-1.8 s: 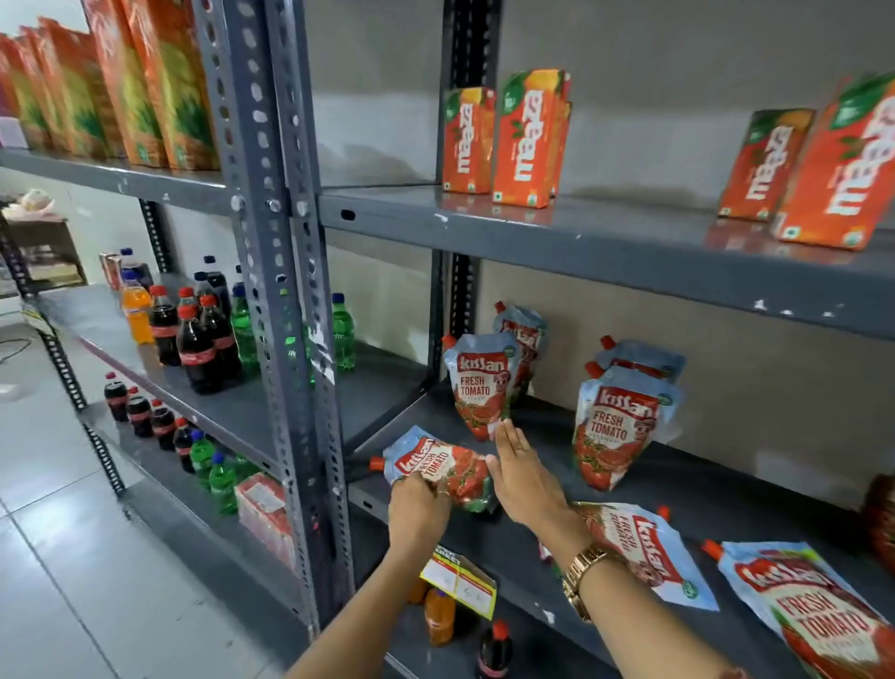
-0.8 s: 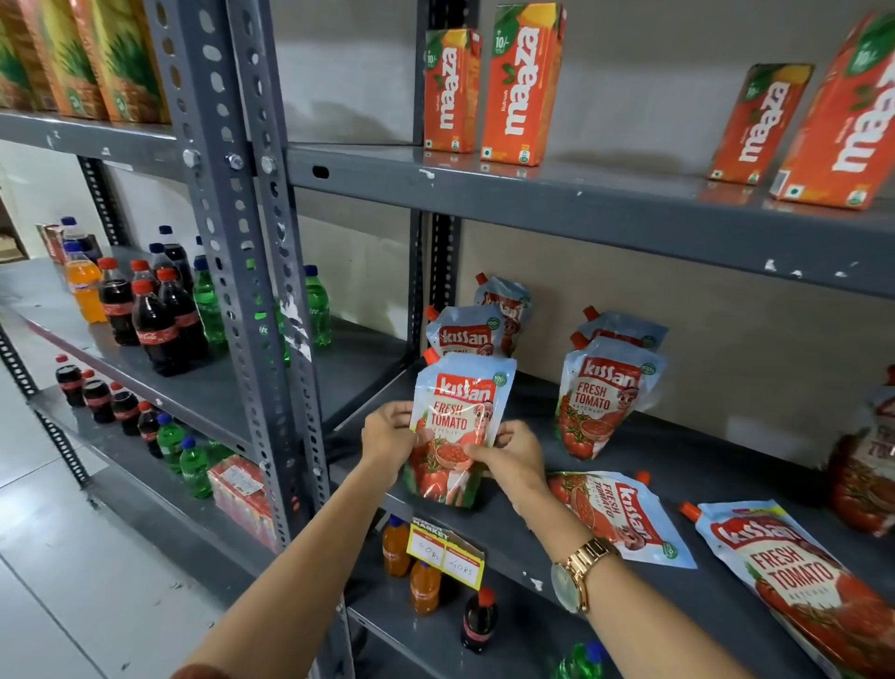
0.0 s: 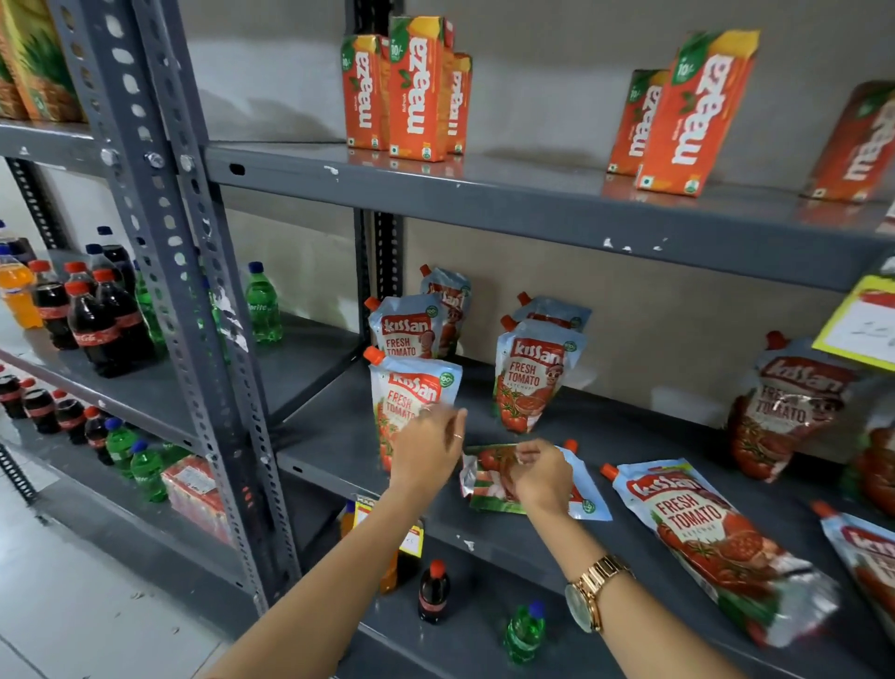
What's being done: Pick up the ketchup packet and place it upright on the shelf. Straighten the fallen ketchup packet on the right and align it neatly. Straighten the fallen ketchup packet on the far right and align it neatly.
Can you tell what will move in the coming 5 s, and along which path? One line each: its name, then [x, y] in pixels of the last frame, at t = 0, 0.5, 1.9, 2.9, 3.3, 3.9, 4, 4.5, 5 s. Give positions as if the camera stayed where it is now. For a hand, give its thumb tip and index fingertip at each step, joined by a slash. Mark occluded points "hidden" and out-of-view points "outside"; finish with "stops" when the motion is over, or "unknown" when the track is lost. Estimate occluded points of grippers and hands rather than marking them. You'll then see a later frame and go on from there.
small Kissan ketchup pouch: [524, 479] [537, 505] [529, 454] stops
large Kissan ketchup pouch: [716, 543] [716, 543] [697, 535] [707, 526] [732, 509] stops
large Kissan ketchup pouch: [867, 563] [867, 563] [867, 563] [867, 563] [867, 563] [867, 563] [867, 563] outside outside
left hand: [459, 410]/[455, 420] [509, 480]/[481, 495] [635, 512]/[631, 533] [678, 521]/[680, 508] [683, 504]/[683, 489] [844, 550]/[842, 545] [879, 574]/[863, 569] outside/[893, 622] outside
right hand: [520, 464]/[518, 450] [553, 500]/[567, 509] [749, 514]/[743, 504] [761, 525]/[756, 524] [779, 530]/[799, 522] outside outside outside outside

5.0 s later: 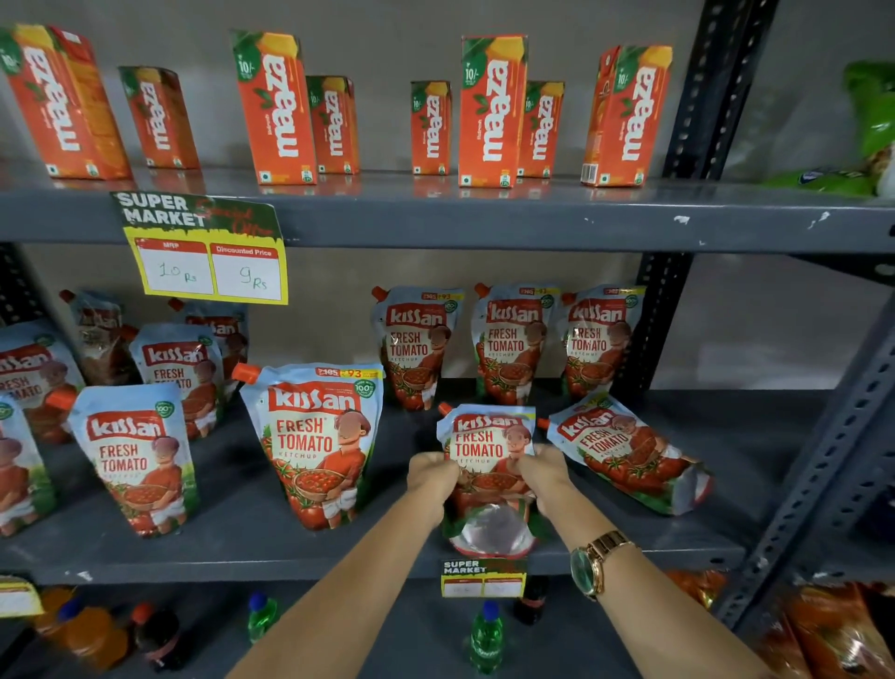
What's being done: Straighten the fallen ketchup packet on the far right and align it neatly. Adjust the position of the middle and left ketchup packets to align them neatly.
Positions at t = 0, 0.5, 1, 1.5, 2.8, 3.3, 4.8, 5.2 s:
large Kissan ketchup pouch: [488, 476] [488, 429] [488, 428] [488, 428] [488, 428] [488, 428] [492, 430] [519, 436]
large Kissan ketchup pouch: [626, 452] [626, 452] [626, 452] [616, 453] [683, 427] [655, 430] [655, 443] [655, 443]
left hand: [457, 480]/[466, 467] [456, 443]/[444, 423] [529, 463]/[524, 466] [630, 475]/[625, 484] [680, 454]/[663, 431] [651, 445]/[634, 436] [470, 455]/[467, 455] [496, 462]/[489, 458]
right hand: [509, 467]/[506, 456] [527, 441]/[531, 431] [633, 449]/[625, 431] [659, 440]/[670, 435] [713, 447]/[729, 430] [691, 440]/[678, 436] [507, 472]/[517, 456] [532, 483]/[548, 463]

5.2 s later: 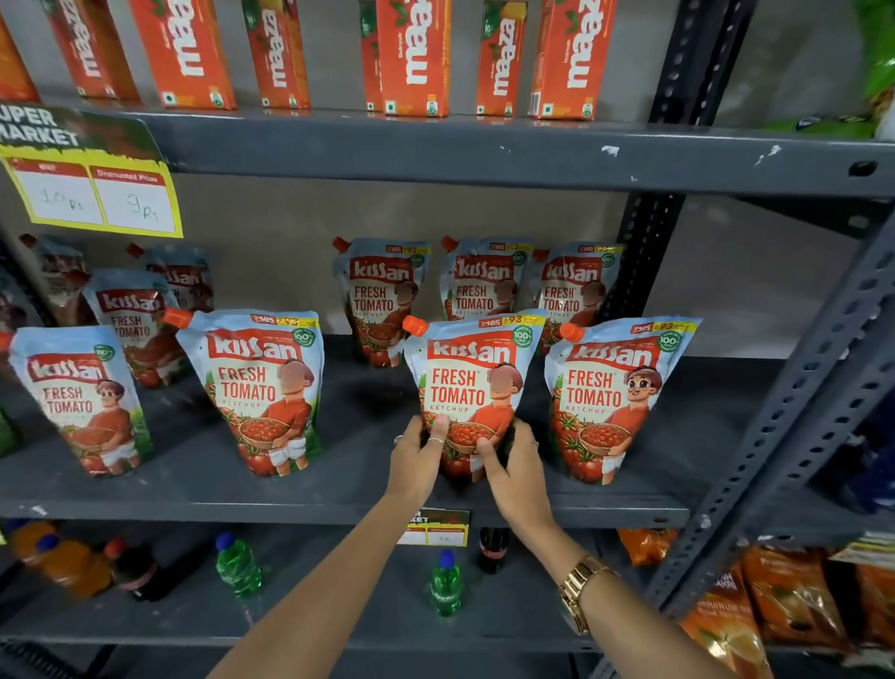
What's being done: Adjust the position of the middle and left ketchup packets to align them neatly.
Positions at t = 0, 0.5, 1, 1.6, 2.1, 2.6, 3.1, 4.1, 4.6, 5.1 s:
small Kissan ketchup pouch: [6, 434] [6, 434] [6, 434] [6, 434] [6, 434] [6, 434] [6, 434] outside outside outside
small Kissan ketchup pouch: [84, 400] [84, 400] [84, 400] [84, 400] [84, 400] [115, 395] [83, 396] stops
large Kissan ketchup pouch: [257, 391] [257, 391] [268, 388] [323, 397] stops
left hand: [444, 416]/[442, 413] [293, 394]/[298, 405] [252, 403]/[243, 404] [307, 419]/[295, 423] [143, 402]/[149, 408] [96, 410]/[92, 409] [53, 416]/[56, 416] outside outside outside
right hand: [480, 439]/[500, 420] [413, 436]/[412, 421] [289, 420]/[310, 402] [346, 430]/[362, 416] [269, 437]/[273, 425] [140, 450]/[187, 416] [70, 446]/[104, 437] outside/[38, 418] outside/[4, 414] outside

